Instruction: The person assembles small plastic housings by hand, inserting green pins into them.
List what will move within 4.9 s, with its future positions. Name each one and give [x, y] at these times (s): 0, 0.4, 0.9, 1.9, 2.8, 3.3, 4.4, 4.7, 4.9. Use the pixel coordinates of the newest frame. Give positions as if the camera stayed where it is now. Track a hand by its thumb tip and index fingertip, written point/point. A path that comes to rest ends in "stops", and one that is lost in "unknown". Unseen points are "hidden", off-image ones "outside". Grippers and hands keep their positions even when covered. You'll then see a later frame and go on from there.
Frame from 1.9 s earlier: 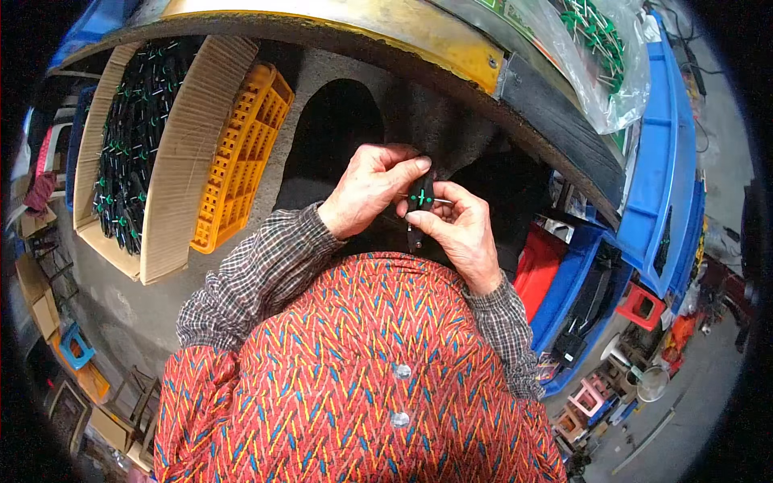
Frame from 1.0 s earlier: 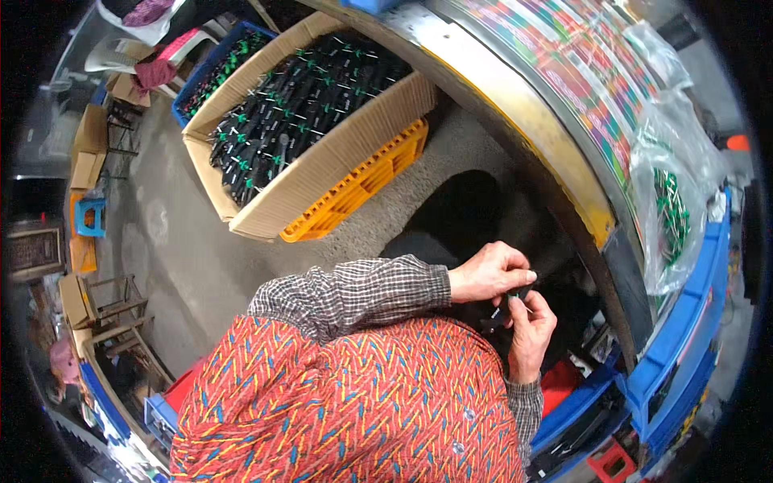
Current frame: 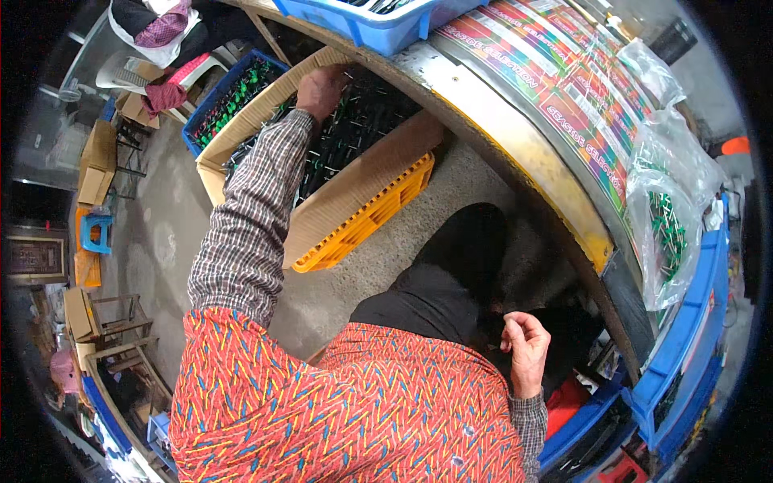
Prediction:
left hand: [349, 79]/[347, 71] [437, 193]/[476, 169] outside unknown
right hand: [510, 321]/[507, 319] [501, 320]/[499, 318] [499, 326]/[496, 324] [497, 326]/[495, 325] [502, 324]/[500, 322] [500, 322]/[498, 319] [508, 324]/[505, 321] [521, 326]/[521, 323] [550, 330]/[552, 324]

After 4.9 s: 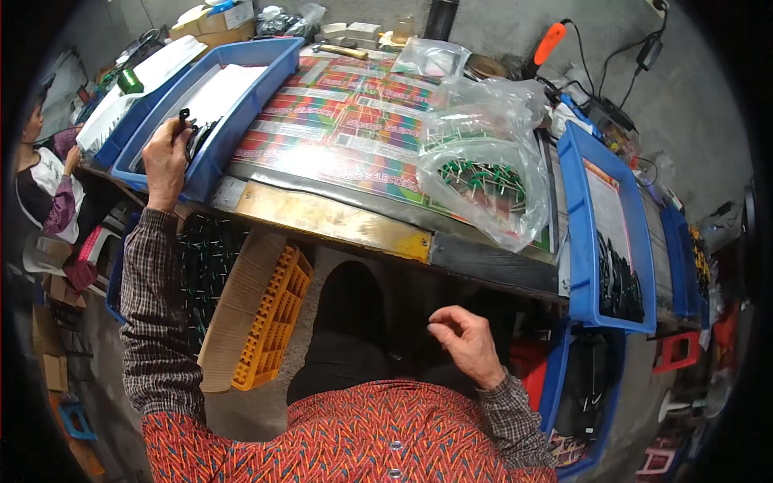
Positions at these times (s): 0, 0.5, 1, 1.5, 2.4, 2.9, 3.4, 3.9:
black plastic housing: [181, 123] [232, 172] [304, 224] [338, 240] [385, 274] [391, 301] [388, 307] [389, 312]
metal pin with green gear: hidden hidden hidden hidden [456, 280] [424, 317] [422, 319] [421, 324]
left hand: [186, 129]/[184, 123] [233, 174]/[230, 165] [304, 230]/[307, 217] [340, 255]/[345, 240] [389, 290]/[395, 285] [400, 312]/[398, 319] [398, 317]/[399, 322] [398, 321]/[400, 325]
right hand: [433, 328]/[435, 322] [498, 243]/[501, 239] [483, 187]/[490, 184] [493, 194]/[498, 195] [474, 291]/[478, 288] [442, 325]/[446, 321] [439, 318]/[440, 328] [436, 325]/[441, 328]

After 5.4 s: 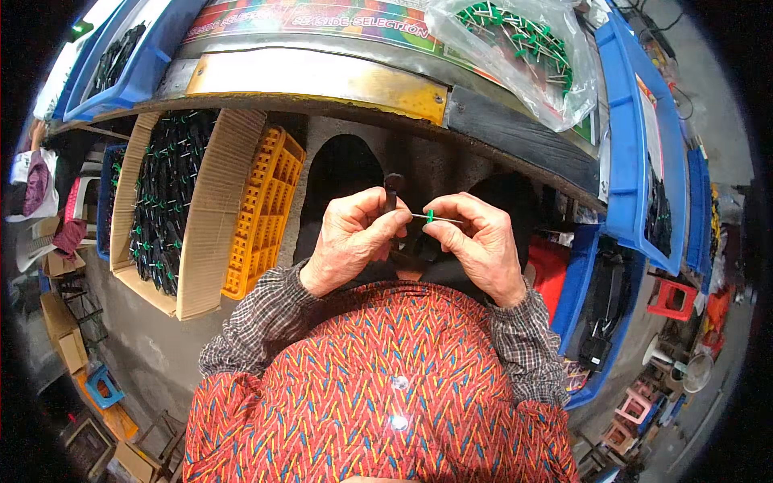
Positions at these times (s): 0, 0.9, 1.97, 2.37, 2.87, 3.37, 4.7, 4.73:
black plastic housing: [391, 203] [367, 224] [340, 231] [342, 231] [346, 232] [353, 234] [371, 233] [371, 233]
metal pin with green gear: [430, 216] [407, 243] [388, 246] [381, 247] [381, 247] [384, 250] [389, 244] [389, 244]
left hand: [403, 213]/[405, 220] [367, 228]/[369, 220] [338, 239]/[352, 227] [341, 240]/[354, 227] [346, 240]/[357, 231] [351, 242]/[358, 236] [358, 242]/[362, 233] [358, 242]/[362, 233]
right hand: [428, 230]/[431, 212] [403, 254]/[412, 244] unknown

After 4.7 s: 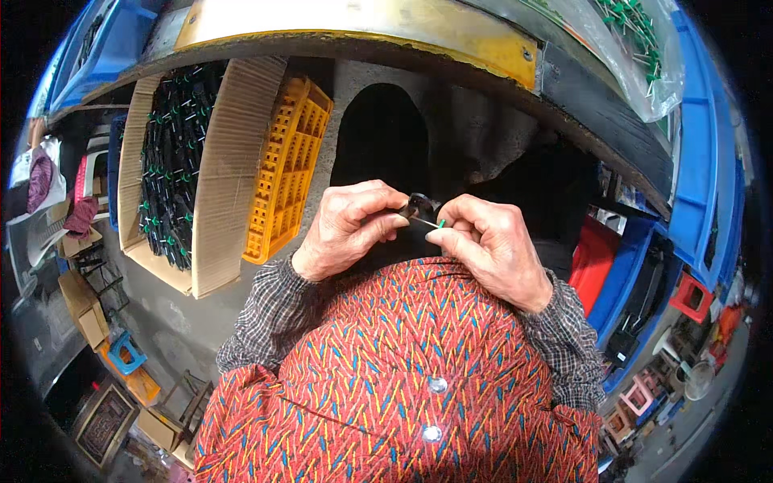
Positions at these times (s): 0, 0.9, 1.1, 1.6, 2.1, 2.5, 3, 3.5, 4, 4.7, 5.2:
left hand: [402, 218]/[407, 207] [402, 214]/[405, 210] [405, 216]/[410, 213] [409, 221]/[411, 215] [406, 227]/[399, 219] [407, 223]/[399, 221] [406, 218]/[410, 207] [409, 221]/[413, 206] [403, 219]/[412, 206] [414, 224]/[414, 211] [412, 223]/[404, 220]
right hand: [437, 242]/[456, 235] [434, 236]/[452, 232] [436, 235]/[453, 229] [444, 233]/[455, 217] [433, 239]/[455, 225] [431, 233]/[451, 221] [432, 232]/[452, 234] [435, 234]/[452, 213] [430, 227]/[450, 235] [442, 231]/[451, 209] [432, 231]/[453, 224]

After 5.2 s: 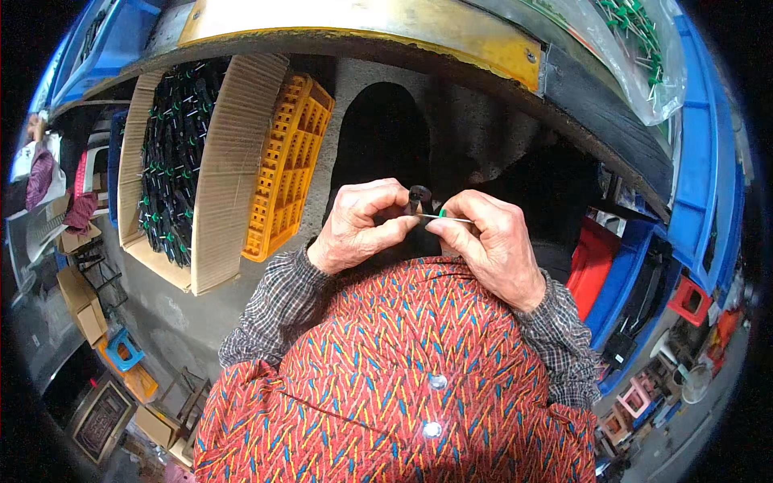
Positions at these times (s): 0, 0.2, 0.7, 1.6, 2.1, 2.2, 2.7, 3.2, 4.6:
black plastic housing: [418, 203] [418, 203] [419, 202] [419, 198] [428, 202] [436, 198] [468, 217] [465, 216] [466, 222]
metal pin with green gear: [442, 215] [440, 216] [442, 213] [439, 212] [450, 217] [456, 216] [474, 226] [474, 225] [480, 229]
left hand: [413, 222]/[405, 219] [410, 220]/[403, 216] [411, 221]/[404, 217] [411, 215]/[403, 212] [421, 222]/[413, 213] [429, 221]/[424, 206] [449, 230]/[448, 214] [451, 225]/[447, 213] [455, 235]/[447, 221]
right hand: [433, 230]/[454, 224] [437, 224]/[450, 216] [433, 231]/[453, 217] [434, 227]/[442, 198] [441, 227]/[452, 215] [446, 229]/[456, 221] [469, 238]/[470, 211] [472, 233]/[468, 213] [484, 226]/[479, 228]

